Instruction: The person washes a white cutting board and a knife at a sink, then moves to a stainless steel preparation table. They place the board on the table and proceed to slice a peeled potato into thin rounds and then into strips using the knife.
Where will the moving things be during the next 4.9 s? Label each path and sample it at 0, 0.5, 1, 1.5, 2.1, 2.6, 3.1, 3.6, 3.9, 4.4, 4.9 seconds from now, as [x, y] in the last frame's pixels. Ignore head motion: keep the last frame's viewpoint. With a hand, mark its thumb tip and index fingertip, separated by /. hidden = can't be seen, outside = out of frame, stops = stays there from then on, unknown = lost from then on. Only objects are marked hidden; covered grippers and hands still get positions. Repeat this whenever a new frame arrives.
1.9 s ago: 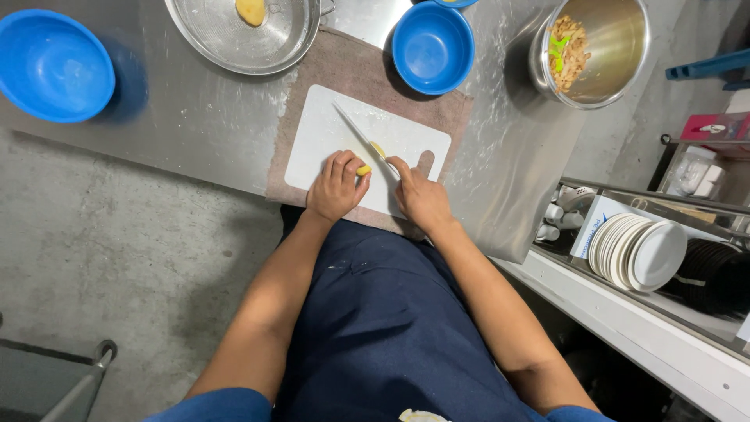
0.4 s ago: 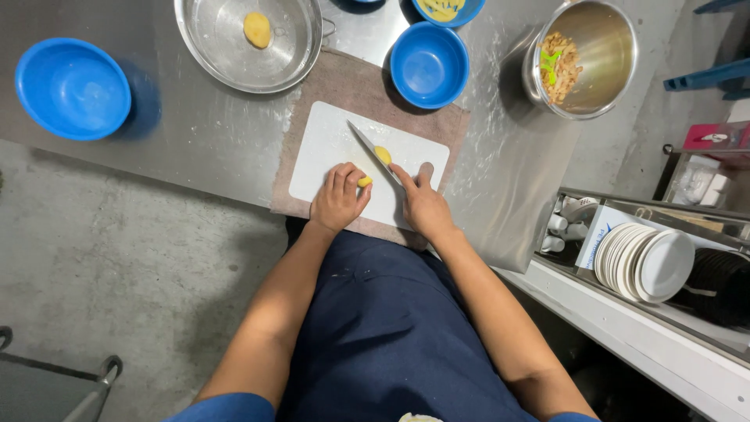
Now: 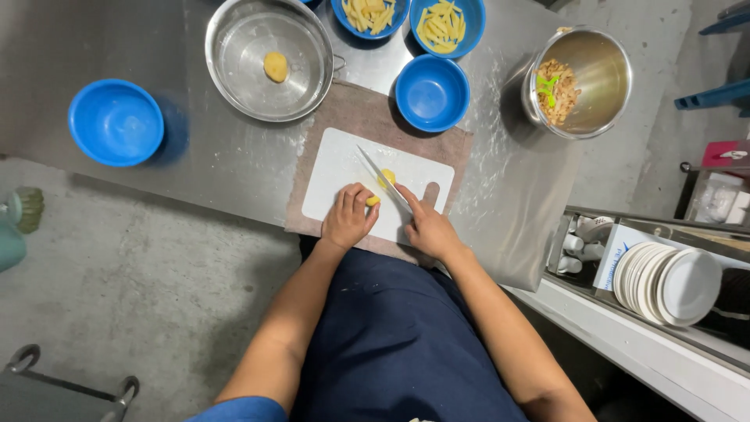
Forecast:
kitchen knife: [386, 181] [380, 190] [385, 196] [384, 190] [384, 196] [376, 186] [358, 173] [354, 174] [352, 171] [362, 179] [372, 172]
peeled potato piece: [370, 199] [373, 194] [373, 188] [371, 184] [367, 180] [367, 182] [366, 183] [365, 186] [364, 188] stops
left hand: [376, 206]/[370, 191] [379, 199]/[371, 188] [378, 199]/[371, 183] [375, 194]/[368, 180] [371, 191]/[365, 175] [371, 193]/[365, 177] [372, 194]/[366, 180] [369, 193]/[362, 183] stops
right hand: [410, 229]/[399, 183] [409, 224]/[411, 210] [413, 230]/[415, 219] [412, 224]/[412, 210] [422, 234]/[416, 217] [410, 228]/[408, 214] [390, 212]/[391, 201] [388, 214]/[384, 190] [387, 220]/[380, 185] [397, 224]/[391, 187] [399, 213]/[396, 186]

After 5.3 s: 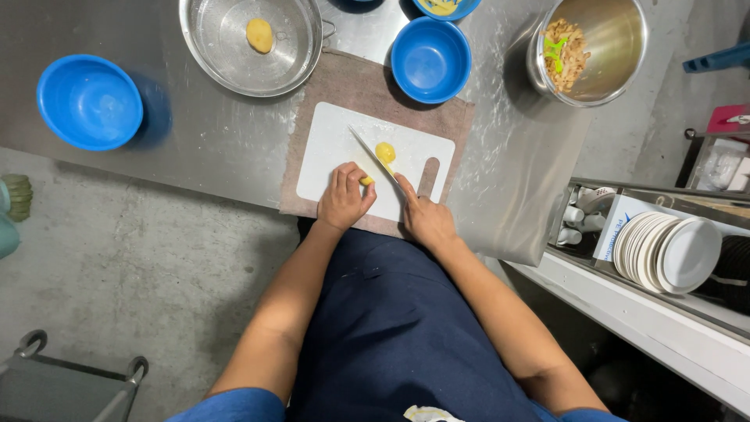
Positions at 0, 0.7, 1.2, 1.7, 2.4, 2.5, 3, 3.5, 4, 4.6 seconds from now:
kitchen knife: [376, 159] [382, 158] [381, 162] [376, 174] [385, 170] [387, 170] [387, 171] [385, 174] [388, 178] [391, 183]
peeled potato piece: [364, 179] [370, 178] [370, 177] [369, 173] [374, 177] [373, 171] [372, 167] [373, 166] [377, 169] [379, 172]
left hand: [370, 184]/[362, 173] [377, 184]/[368, 172] [376, 184]/[367, 173] [375, 184]/[366, 170] [374, 186]/[368, 174] [370, 182]/[365, 174] [376, 184]/[374, 170] stops
right hand: [407, 205]/[401, 171] [408, 208]/[404, 169] [404, 203]/[410, 180] [403, 213]/[406, 199] [408, 214]/[414, 203] [408, 214]/[414, 202] [408, 217]/[414, 205] [409, 218]/[413, 204] [411, 223]/[415, 208] [413, 226]/[417, 210]

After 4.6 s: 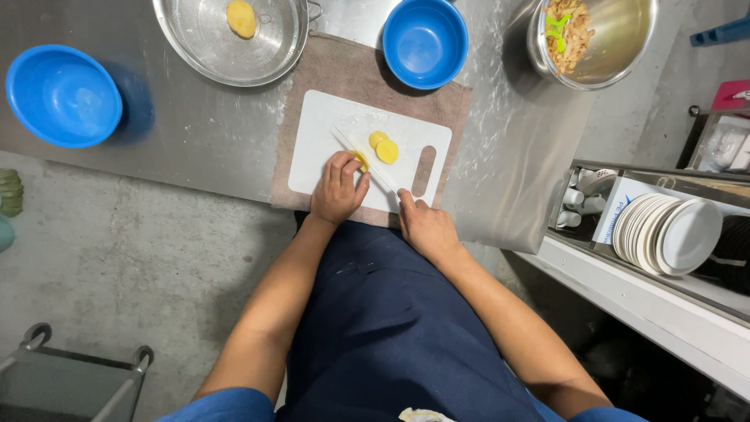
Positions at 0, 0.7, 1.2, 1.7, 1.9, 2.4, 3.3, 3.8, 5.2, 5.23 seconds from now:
kitchen knife: [373, 170] [373, 170] [375, 173] [371, 168] [368, 164] [346, 142] [319, 119] [329, 124] [376, 155] [375, 155]
peeled potato piece: [359, 161] [359, 156] [358, 153] [353, 150] [351, 149] [348, 148] [343, 140] [346, 147] [355, 138] [354, 138]
left hand: [366, 173]/[359, 161] [365, 170]/[358, 156] [363, 167]/[356, 152] [358, 164]/[350, 150] [357, 163]/[349, 148] [356, 161]/[346, 148] [353, 153]/[342, 140] [352, 153]/[342, 141] [362, 152]/[353, 138] [362, 151]/[353, 138]
right hand: [400, 210]/[403, 194] [403, 212]/[404, 194] [410, 214]/[408, 197] [409, 211]/[406, 192] [407, 208]/[404, 188] [387, 189]/[385, 170] [362, 155]/[366, 146] [373, 162]/[374, 151] [407, 197]/[416, 195] [408, 198]/[416, 195]

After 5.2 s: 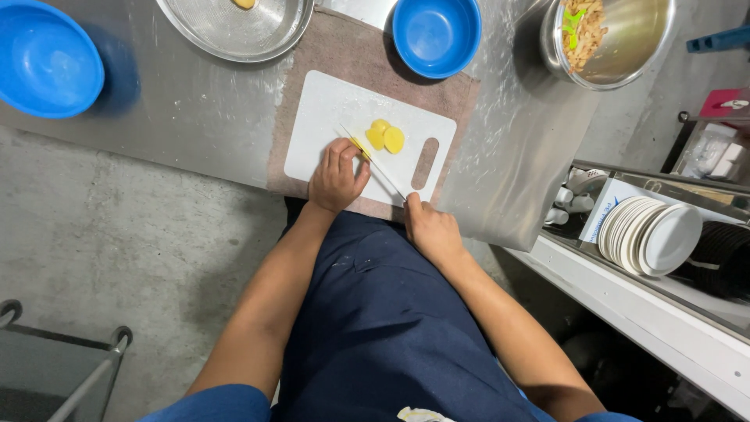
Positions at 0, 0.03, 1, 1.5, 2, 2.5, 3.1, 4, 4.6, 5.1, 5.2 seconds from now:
kitchen knife: [377, 166] [377, 166] [376, 167] [372, 161] [367, 159] [348, 143] [339, 137] [340, 138] [372, 166] [388, 185] [387, 189]
peeled potato piece: [359, 148] [358, 147] [356, 146] [357, 146] [355, 148] [354, 152] [356, 155] [359, 162] [360, 163] [363, 167] [360, 170]
left hand: [365, 162]/[356, 148] [364, 161]/[356, 147] [363, 160]/[354, 144] [364, 161]/[355, 144] [361, 162]/[352, 145] [361, 167]/[352, 151] [362, 168]/[355, 154] [365, 170]/[355, 158] [366, 172]/[353, 160] [370, 177]/[356, 166] [367, 180]/[353, 168]
right hand: [406, 209]/[415, 208] [407, 210]/[415, 208] [410, 212]/[412, 202] [412, 208]/[412, 196] [406, 204]/[407, 192] [388, 189]/[390, 177] [381, 177]/[382, 166] [375, 173]/[378, 158] [408, 206]/[404, 175] [416, 222]/[414, 194] [414, 225]/[412, 198]

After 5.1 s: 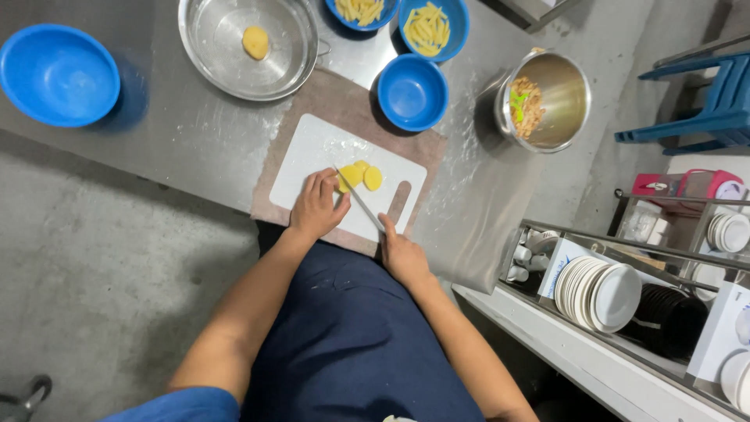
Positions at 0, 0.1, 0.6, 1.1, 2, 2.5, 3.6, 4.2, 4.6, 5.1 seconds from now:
kitchen knife: [361, 204] [359, 207] [363, 216] [364, 205] [362, 177] [356, 177] [353, 174] [361, 173] [360, 165] [357, 172]
peeled potato piece: [341, 185] [338, 187] [342, 194] [333, 182] [326, 167] [328, 165] [330, 160] [339, 161] [335, 153] [332, 156]
left hand: [346, 195]/[335, 184] [343, 198]/[333, 185] [344, 202]/[339, 189] [340, 188]/[334, 178] [338, 183]/[318, 160] [333, 177]/[324, 152] [332, 173]/[326, 150] [342, 175]/[333, 149] [341, 166]/[331, 138] [334, 169]/[328, 144]
right hand: [383, 241]/[384, 215] [381, 243]/[382, 218] [383, 250]/[383, 225] [385, 236]/[387, 214] [383, 208]/[384, 188] [382, 206]/[386, 192] [377, 210]/[385, 203] [383, 208]/[388, 199] [383, 201]/[389, 190] [375, 211]/[382, 204]

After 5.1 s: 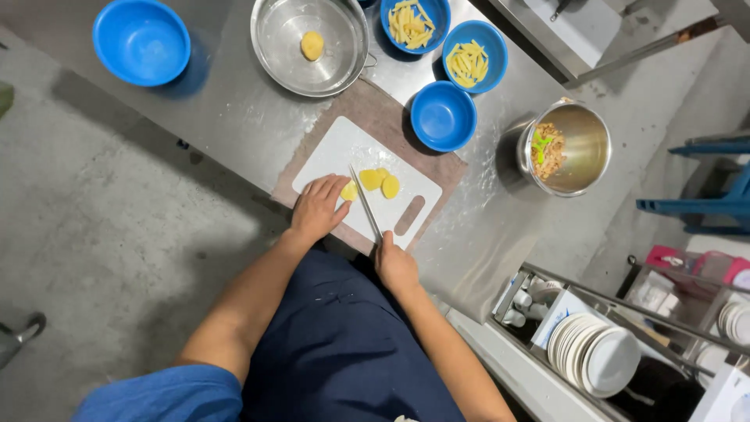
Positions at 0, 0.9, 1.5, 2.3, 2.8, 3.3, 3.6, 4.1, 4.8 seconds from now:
kitchen knife: [367, 206] [360, 209] [349, 212] [346, 215] [345, 219] [340, 223] [329, 202] [321, 194] [325, 204]
peeled potato piece: [348, 190] [342, 197] [342, 196] [339, 199] [338, 200] [330, 197] [326, 201] [318, 198] [311, 189]
left hand: [348, 202]/[347, 178] [337, 210]/[340, 198] [336, 212]/[342, 201] [333, 209]/[339, 198] [332, 212]/[338, 201] [325, 208]/[332, 198] [323, 209]/[329, 199] [316, 207]/[322, 194] [309, 204]/[313, 194]
right hand: [378, 247]/[386, 242] [372, 253]/[381, 250] [367, 257]/[372, 246] [361, 261]/[365, 253] [359, 268]/[364, 255] [352, 270]/[359, 259] [342, 248]/[348, 238] [334, 240]/[342, 230] [341, 247]/[348, 244]

